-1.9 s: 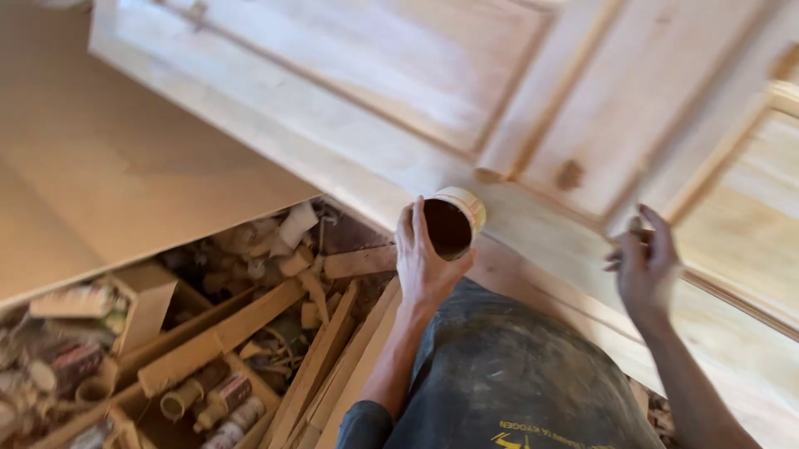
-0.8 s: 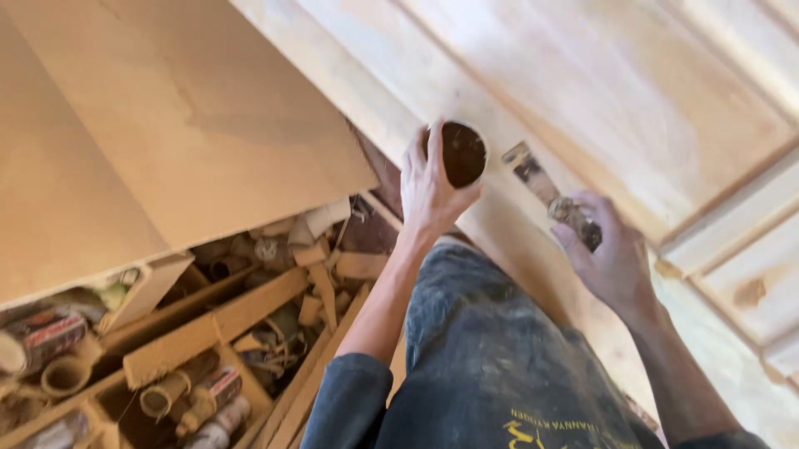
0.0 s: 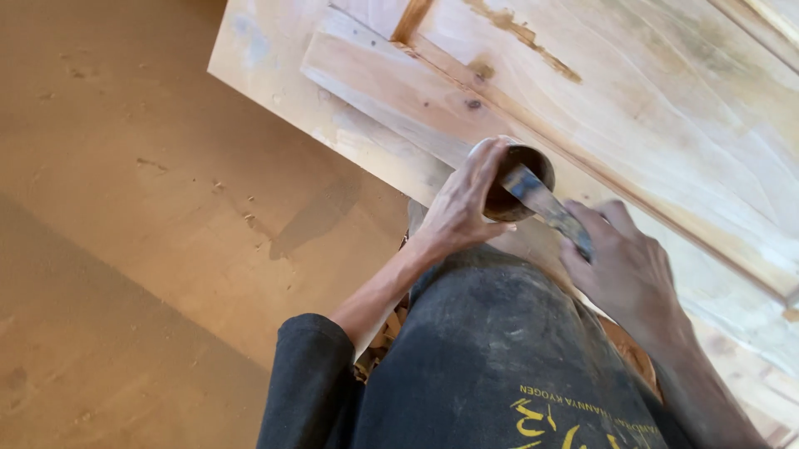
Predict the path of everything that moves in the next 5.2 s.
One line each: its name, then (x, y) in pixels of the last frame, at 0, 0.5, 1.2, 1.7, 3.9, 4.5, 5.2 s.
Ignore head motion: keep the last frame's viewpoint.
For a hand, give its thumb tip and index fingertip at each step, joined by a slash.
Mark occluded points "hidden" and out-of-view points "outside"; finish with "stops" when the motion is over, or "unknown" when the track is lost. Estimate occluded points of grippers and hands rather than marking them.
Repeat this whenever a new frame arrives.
open can of brown wood filler: (516, 182) (517, 185) (512, 162) (404, 110) outside outside outside
putty knife with dark handle: (553, 213) (527, 192) (528, 187) (437, 162) outside outside outside
left hand: (515, 227)/(500, 145) (531, 221)/(495, 149) (491, 196)/(505, 120) (394, 153)/(389, 63) (356, 27)/outside (352, 36)/outside (315, 37)/outside
right hand: (562, 244)/(566, 204) (536, 205)/(541, 194) (528, 201)/(539, 183) (448, 183)/(448, 157) outside outside outside

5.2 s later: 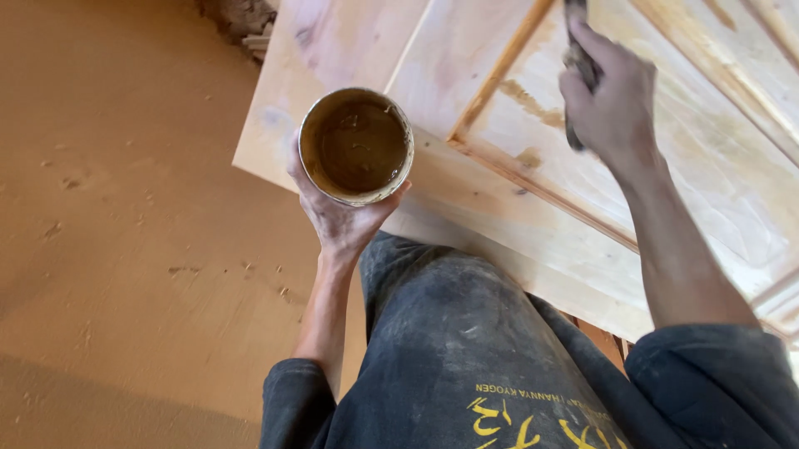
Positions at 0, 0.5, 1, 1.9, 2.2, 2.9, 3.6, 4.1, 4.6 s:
open can of brown wood filler: (356, 147) (373, 211) (414, 263) (426, 258) (364, 235) (294, 179) (299, 189) (299, 188) (306, 193)
putty knife with dark handle: (577, 62) (402, 242) (424, 268) (440, 280) (460, 269) (516, 248) (509, 242) (504, 246) (495, 251)
left hand: (403, 182)/(297, 136) (403, 241)/(322, 192) (425, 294)/(386, 236) (429, 288)/(397, 235) (386, 255)/(315, 222) (327, 192)/(235, 176) (341, 213)/(240, 185) (341, 212)/(241, 186) (337, 210)/(248, 182)
right hand: (573, 73)/(570, 24) (414, 275)/(400, 233) (428, 284)/(441, 271) (450, 297)/(459, 290) (459, 298)/(464, 249) (503, 267)/(522, 234) (498, 250)/(521, 225) (492, 255)/(513, 232) (481, 261)/(498, 231)

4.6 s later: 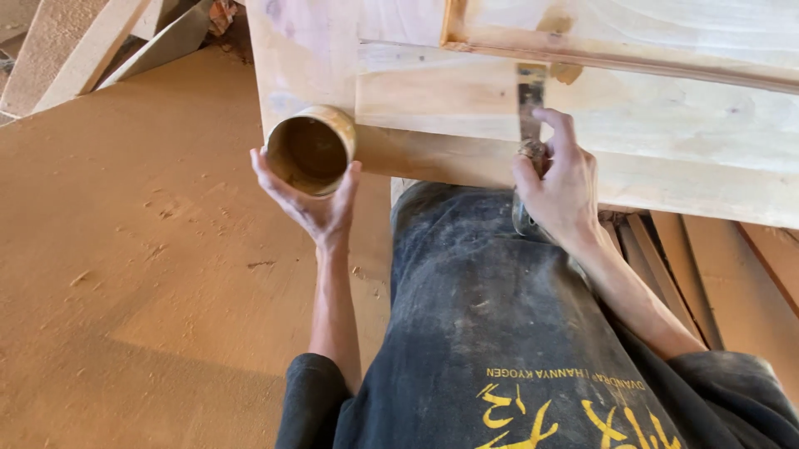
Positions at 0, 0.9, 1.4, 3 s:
open can of brown wood filler: (310, 151) (476, 136) (482, 128) (289, 164)
putty knife with dark handle: (532, 146) hidden hidden (379, 116)
left hand: (349, 162)/(251, 153) (493, 174)/(471, 104) (497, 182)/(486, 101) (329, 172)/(245, 172)
right hand: (518, 164)/(527, 121) (502, 175)/(498, 157) (508, 175)/(510, 164) (376, 130)/(361, 78)

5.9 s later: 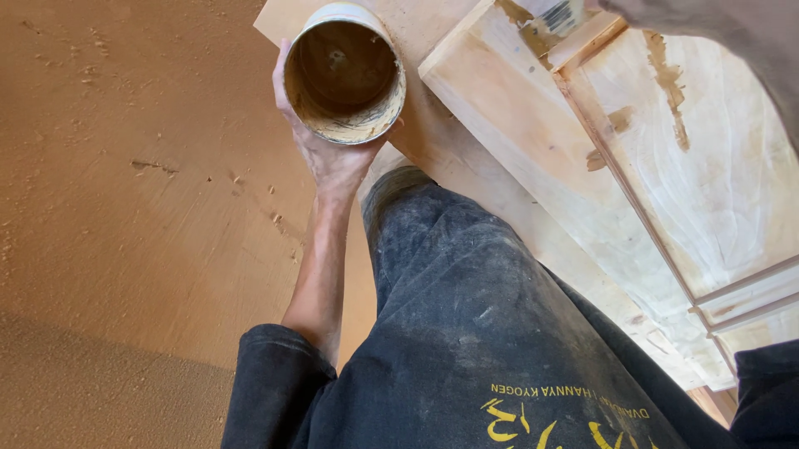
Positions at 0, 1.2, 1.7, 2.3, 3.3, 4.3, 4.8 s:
open can of brown wood filler: (343, 77) (394, 70) (394, 72) (382, 76) (392, 77) (390, 79) (394, 86)
putty knife with dark handle: hidden hidden (626, 29) (638, 15) (495, 114) (502, 122) (514, 101)
left hand: (403, 116)/(275, 58) (442, 117)/(326, 40) (434, 111)/(328, 44) (425, 121)/(317, 55) (432, 124)/(324, 50) (436, 132)/(327, 45) (436, 139)/(328, 46)

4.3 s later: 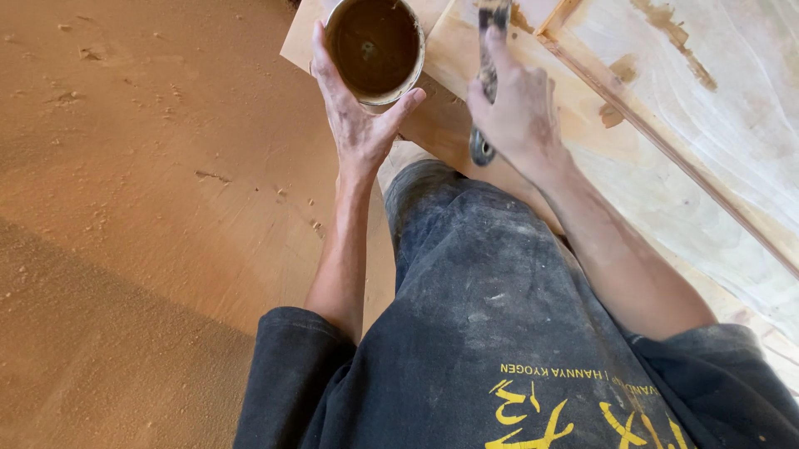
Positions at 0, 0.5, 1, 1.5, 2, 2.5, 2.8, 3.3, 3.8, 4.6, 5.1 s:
open can of brown wood filler: (373, 47) (376, 50) (371, 49) (390, 42) (396, 39) (395, 38) (385, 39) (372, 45) stops
putty knife with dark handle: (488, 77) (496, 57) (543, 38) (465, 65) (466, 54) (468, 43) (540, 60) (492, 80) (500, 72) (532, 82) (516, 71)
left hand: (423, 90)/(318, 29) (422, 92)/(318, 27) (419, 91)/(303, 33) (433, 85)/(338, 18) (419, 69)/(353, 6) (433, 89)/(351, 10) (428, 92)/(330, 17) (413, 90)/(316, 32) (412, 89)/(314, 32) (418, 81)/(314, 16) (416, 80)/(313, 15)
right hand: (477, 84)/(488, 42) (495, 69)/(490, 25) (546, 56)/(533, 14) (489, 96)/(472, 60) (418, 63)/(414, 60) (489, 59)/(473, 44) (545, 81)/(547, 44) (477, 88)/(502, 38) (492, 75)/(491, 52) (520, 93)/(520, 67) (511, 78)/(507, 75)

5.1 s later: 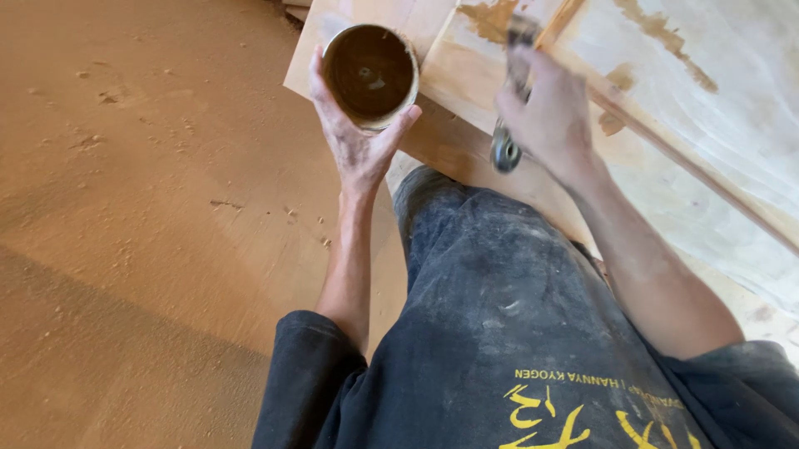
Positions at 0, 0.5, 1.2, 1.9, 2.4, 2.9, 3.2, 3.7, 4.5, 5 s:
open can of brown wood filler: (370, 76) (371, 75) (372, 76) (371, 84) (367, 84) (370, 78) (370, 81) (385, 71) (531, 86) (571, 123)
putty knife with dark handle: (514, 90) (488, 90) (465, 89) (504, 72) (533, 60) (550, 25) (588, 62) (667, 221) (616, 221) (659, 225)
left hand: (416, 107)/(316, 54) (415, 108)/(316, 57) (416, 106)/(316, 57) (415, 107)/(316, 62) (412, 111)/(312, 66) (412, 109)/(315, 63) (416, 111)/(315, 62) (412, 114)/(342, 25) (537, 135)/(507, 26) (552, 176)/(585, 68)
right hand: (510, 97)/(506, 94) (482, 90)/(479, 73) (456, 94)/(458, 63) unknown

